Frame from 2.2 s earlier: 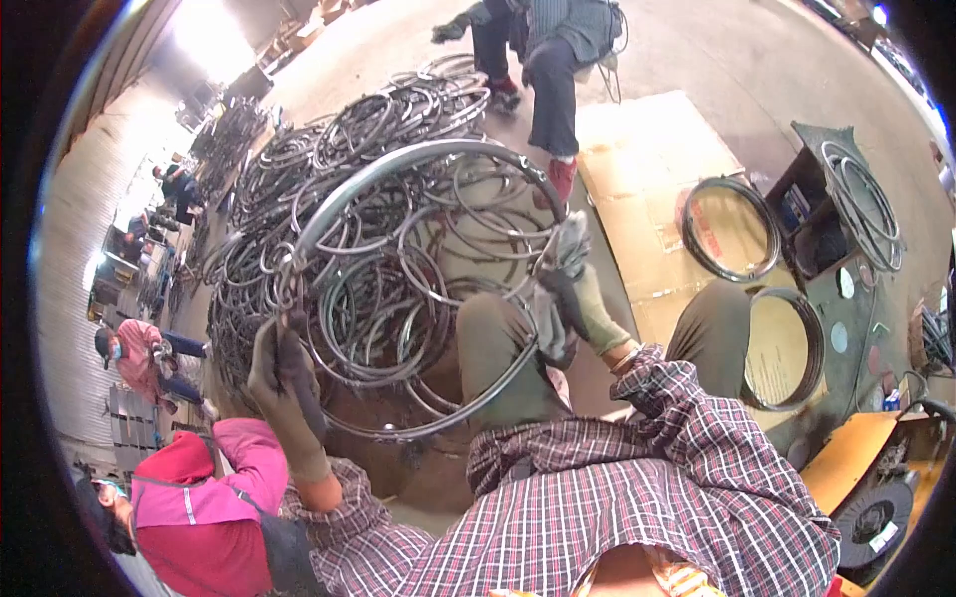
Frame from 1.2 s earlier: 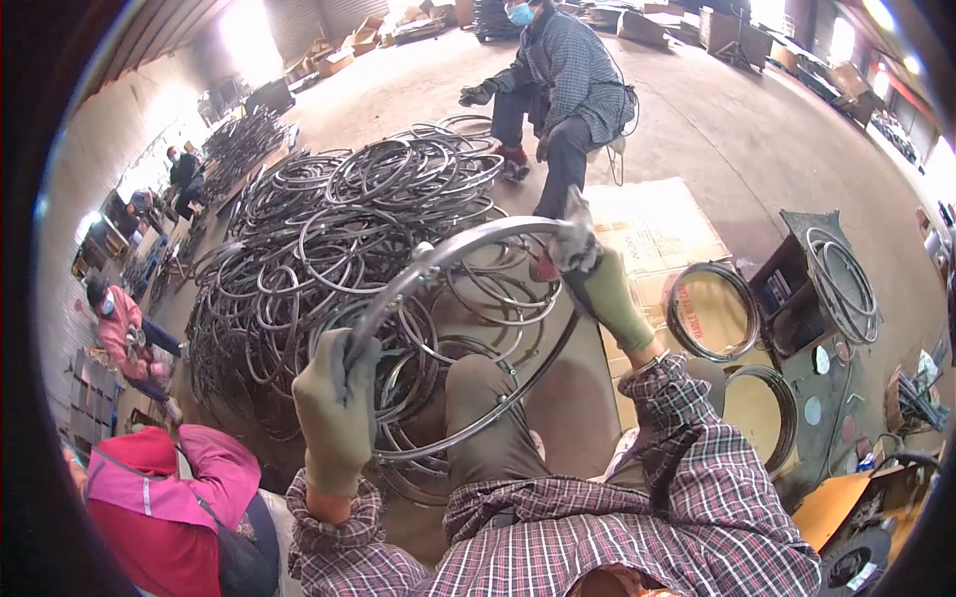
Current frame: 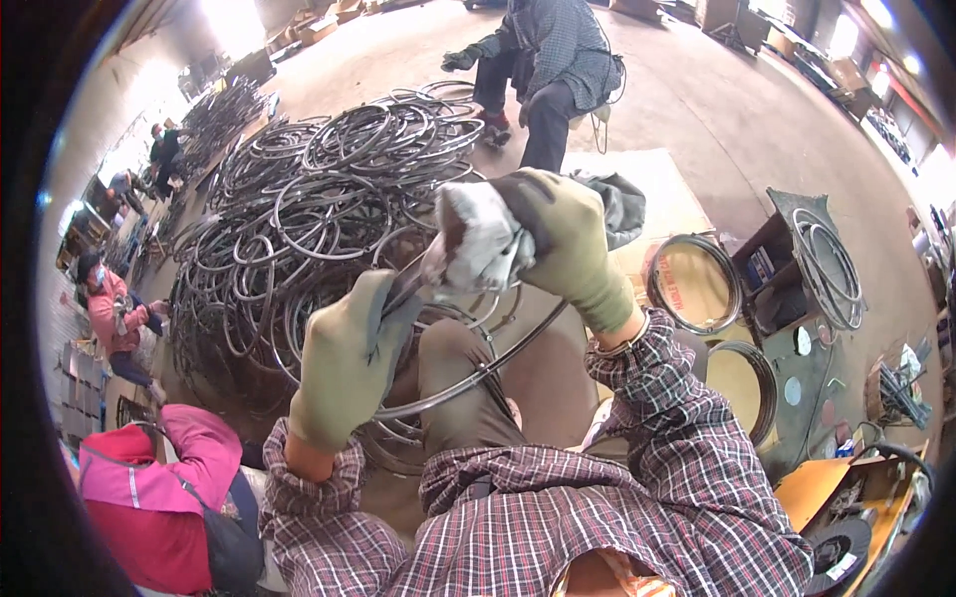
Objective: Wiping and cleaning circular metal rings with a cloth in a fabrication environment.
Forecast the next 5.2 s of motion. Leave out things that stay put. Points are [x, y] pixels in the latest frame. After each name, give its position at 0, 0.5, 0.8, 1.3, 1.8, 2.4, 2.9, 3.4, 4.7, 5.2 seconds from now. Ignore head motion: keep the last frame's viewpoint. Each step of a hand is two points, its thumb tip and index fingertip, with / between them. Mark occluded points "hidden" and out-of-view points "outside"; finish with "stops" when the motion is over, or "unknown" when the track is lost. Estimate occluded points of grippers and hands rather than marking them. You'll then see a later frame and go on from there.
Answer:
metal ring with studs: [466, 313] [451, 284] [421, 301] [440, 288] [422, 289] [421, 298] [440, 303] [435, 299] [408, 260] [414, 286]
gray cloth rag: [485, 239] [578, 264] [562, 237] [541, 320] [549, 188] [535, 194] [454, 212] [362, 262] [562, 216] [354, 243]
left hand: [401, 306]/[394, 284] [306, 317]/[305, 317] [302, 337]/[301, 327] [297, 309]/[301, 303] [265, 329]/[223, 293] [316, 306]/[304, 303] [338, 295]/[330, 282] [314, 293]/[310, 284] [259, 354]/[233, 332] [320, 297]/[309, 290]
right hand: [498, 245]/[485, 190] [532, 279]/[537, 263] [542, 234]/[552, 206] [530, 304]/[536, 296] [536, 223]/[539, 206] [520, 224]/[522, 196] [478, 215]/[474, 153] [395, 233]/[369, 194] [547, 229]/[543, 217] [429, 239]/[385, 160]

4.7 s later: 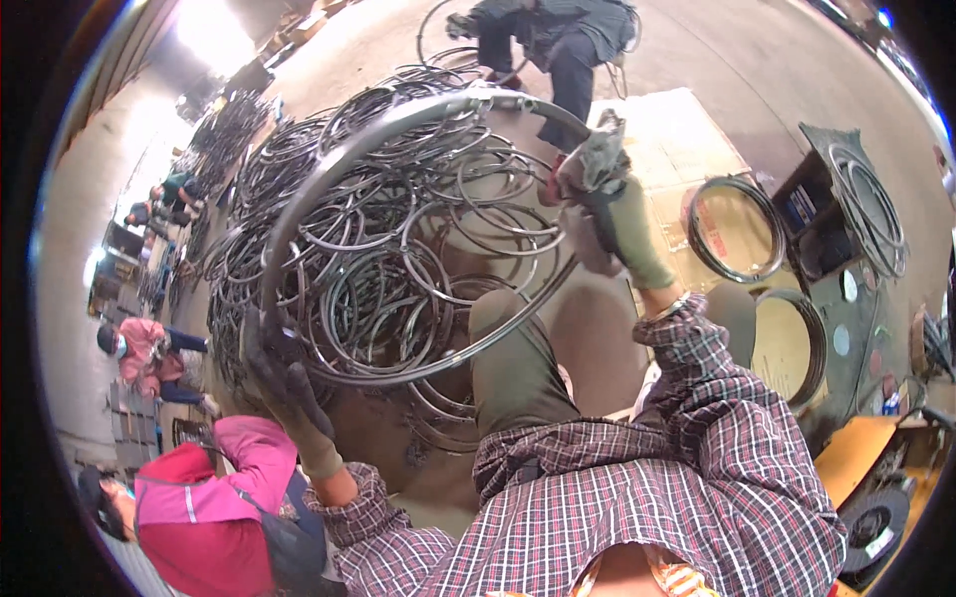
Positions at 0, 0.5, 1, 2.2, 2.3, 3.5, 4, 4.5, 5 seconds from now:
metal ring with studs: [430, 239] [433, 272] [476, 250] [468, 254] [457, 267] [443, 265] [441, 266] [441, 264] [470, 236]
gray cloth rag: [593, 172] [359, 238] [513, 169] [623, 153] [600, 138] [577, 242] [589, 207] [560, 263] [579, 97]
left hand: [288, 360]/[259, 342] [335, 298]/[323, 292] [355, 270]/[339, 270] [372, 284]/[317, 232] [380, 276]/[340, 251] [300, 293]/[298, 286] [290, 307]/[288, 288] [296, 312]/[304, 309] [264, 338]/[234, 296]
right hand: [578, 186]/[573, 174] [444, 218]/[377, 142] [531, 189]/[511, 129] [602, 156]/[591, 144] [578, 162]/[567, 137] [562, 252]/[562, 231] [565, 221]/[573, 208] [549, 261]/[552, 250] [577, 121]/[578, 101]

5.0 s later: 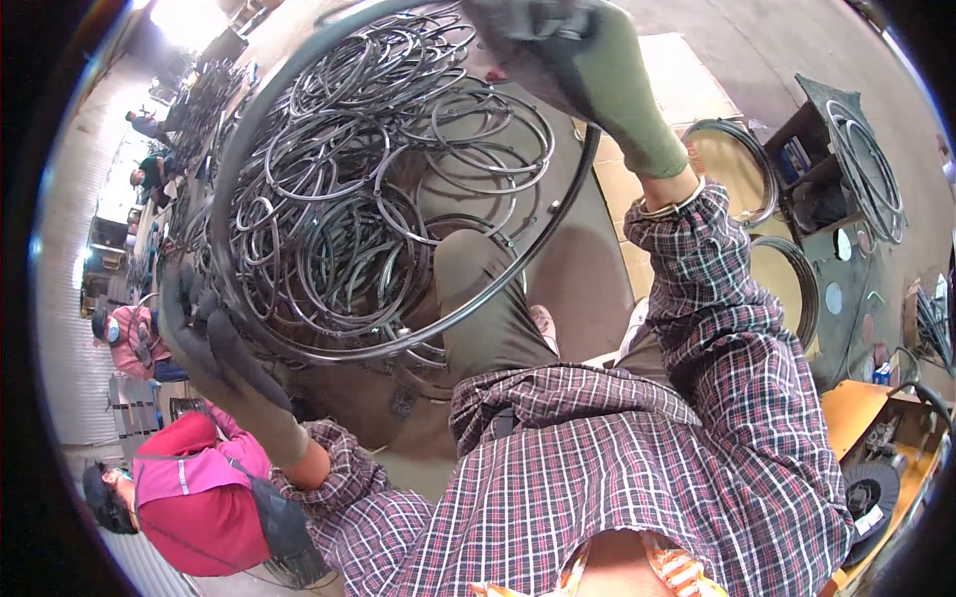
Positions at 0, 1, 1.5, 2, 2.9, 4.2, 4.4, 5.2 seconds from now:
metal ring with studs: [403, 172] [404, 200] [396, 192] [711, 111] [807, 168] [810, 231] [807, 272] [787, 303]
gray cloth rag: [530, 18] [521, 239] [541, 226] [748, 254] [765, 271] [732, 304] [746, 315] [736, 311]
left hand: [204, 310]/[178, 272] [238, 246]/[220, 225] [206, 287]/[212, 266] [393, 142]/[414, 113] [648, 134]/[643, 101] [766, 180]/[772, 181] [741, 222]/[747, 219] [738, 279]/[756, 270]
right hand: [528, 42]/[530, 22] [517, 232]/[521, 220] [533, 239]/[530, 232] [722, 261]/[729, 253] [726, 293]/[751, 266] [736, 312]/[750, 296] [756, 315]/[763, 308] [738, 328]/[739, 323]

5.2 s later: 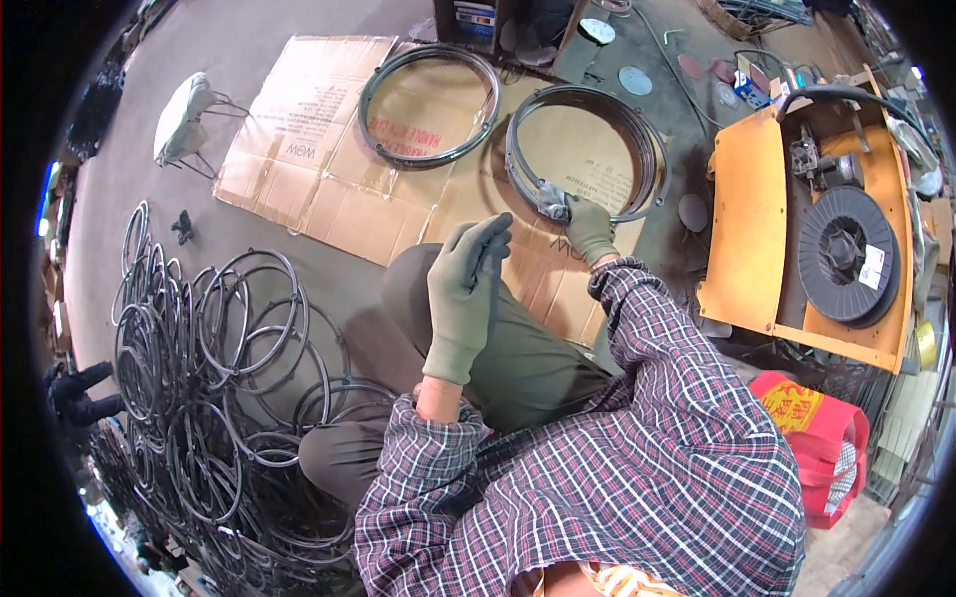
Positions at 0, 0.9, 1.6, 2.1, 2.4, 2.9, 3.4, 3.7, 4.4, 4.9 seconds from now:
gray cloth rag: [553, 201] [555, 238] [483, 217] [529, 220] [523, 223] [520, 220] [517, 225] [520, 222] [589, 253] [591, 249]
left hand: [495, 253]/[503, 222] [515, 267]/[519, 231] [487, 252]/[469, 217] [522, 268]/[504, 218] [519, 273]/[503, 222] [511, 267]/[492, 223] [507, 272]/[490, 226] [511, 271]/[494, 224] [576, 292]/[571, 254] [583, 289]/[574, 250]
right hand: [569, 213]/[566, 207] [561, 240]/[563, 220] [541, 216]/[533, 198] [580, 230]/[580, 224] [574, 219]/[574, 217] [569, 222]/[568, 219] [565, 222]/[564, 221] [564, 220]/[564, 219] [557, 265]/[552, 254] [604, 306]/[590, 277]

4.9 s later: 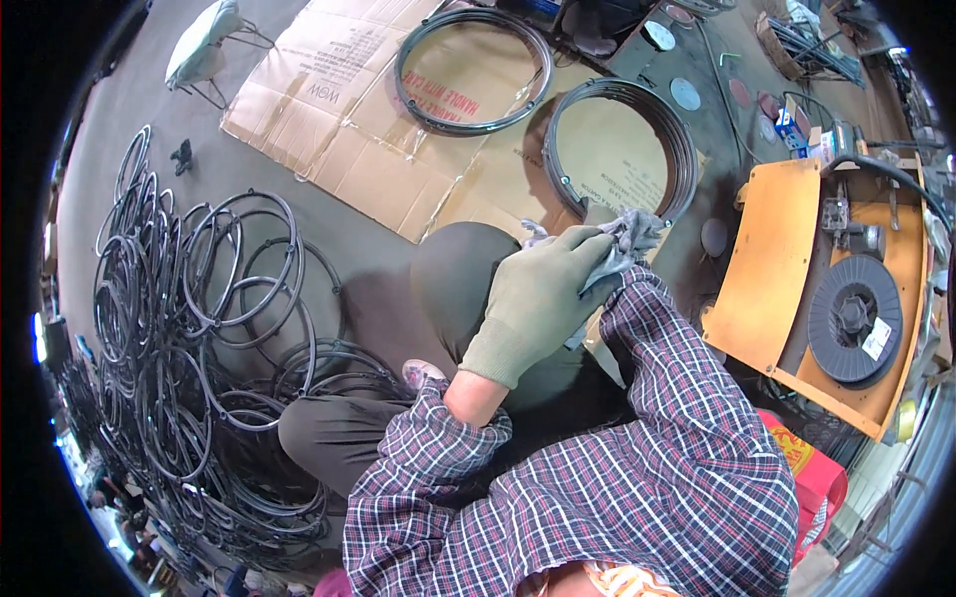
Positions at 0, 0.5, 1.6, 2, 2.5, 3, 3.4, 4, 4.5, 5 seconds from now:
metal ring with studs: [621, 155] [601, 174] stops
gray cloth rag: [624, 246] [632, 238] [375, 171] [373, 198] [360, 176] [349, 206] [183, 395] [292, 528] [268, 466] [272, 553]
metal ring with studs: [257, 355] [257, 355] [262, 317] [264, 301] [254, 339] [249, 452] [260, 485] [257, 516] [273, 532] [302, 479]
left hand: [610, 283]/[608, 244] [618, 278]/[617, 232] [284, 402]/[278, 399] [258, 376]/[261, 357] [219, 368]/[226, 359] [245, 517]/[268, 504] [281, 547]/[278, 540] unknown
right hand: [619, 301]/[608, 271] [752, 324]/[747, 276] [438, 119]/[366, 109] [371, 220]/[356, 173] [364, 190]/[353, 160] [356, 217]/[338, 190] [235, 387]/[158, 394] [305, 545]/[239, 500] [264, 464]/[220, 416] [246, 511]/[225, 536]

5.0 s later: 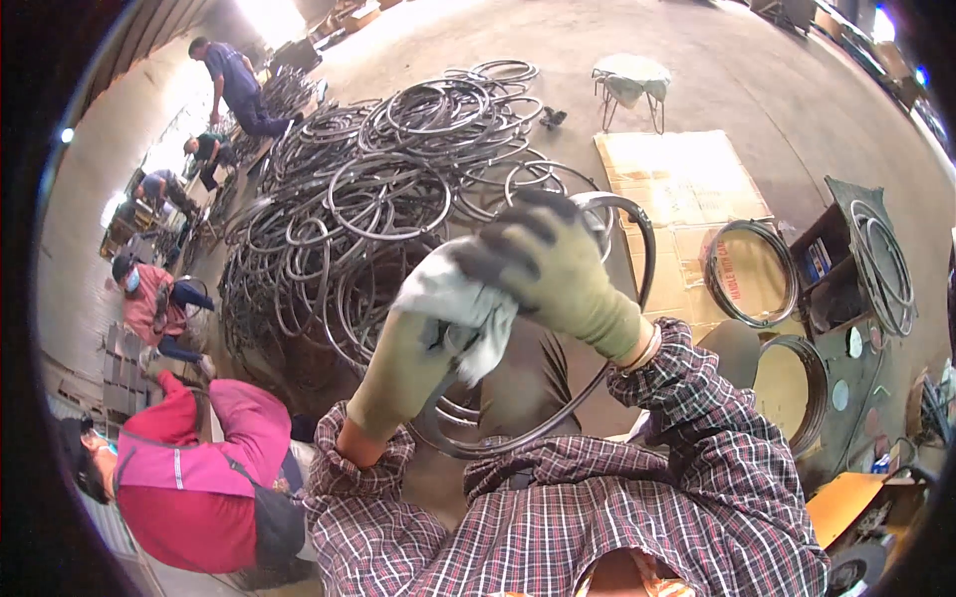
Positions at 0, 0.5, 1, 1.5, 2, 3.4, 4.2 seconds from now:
gray cloth rag: [460, 301] [578, 196] [595, 199] [460, 285] [496, 292] [443, 246] [437, 238]
metal ring with studs: [530, 321] [535, 326] [543, 324] [548, 325] [537, 325] [437, 390] [437, 383]
left hand: [479, 314]/[482, 282] [477, 373]/[482, 334] [470, 374]/[481, 351] [462, 379]/[466, 367] [430, 375]/[434, 365] [430, 288]/[413, 271] [425, 281]/[401, 275]
right hand: [509, 267]/[477, 243] [581, 222]/[595, 181] [579, 233]/[591, 198] [500, 298]/[481, 290] [456, 320]/[433, 294] [480, 268]/[451, 211] [464, 269]/[446, 217]

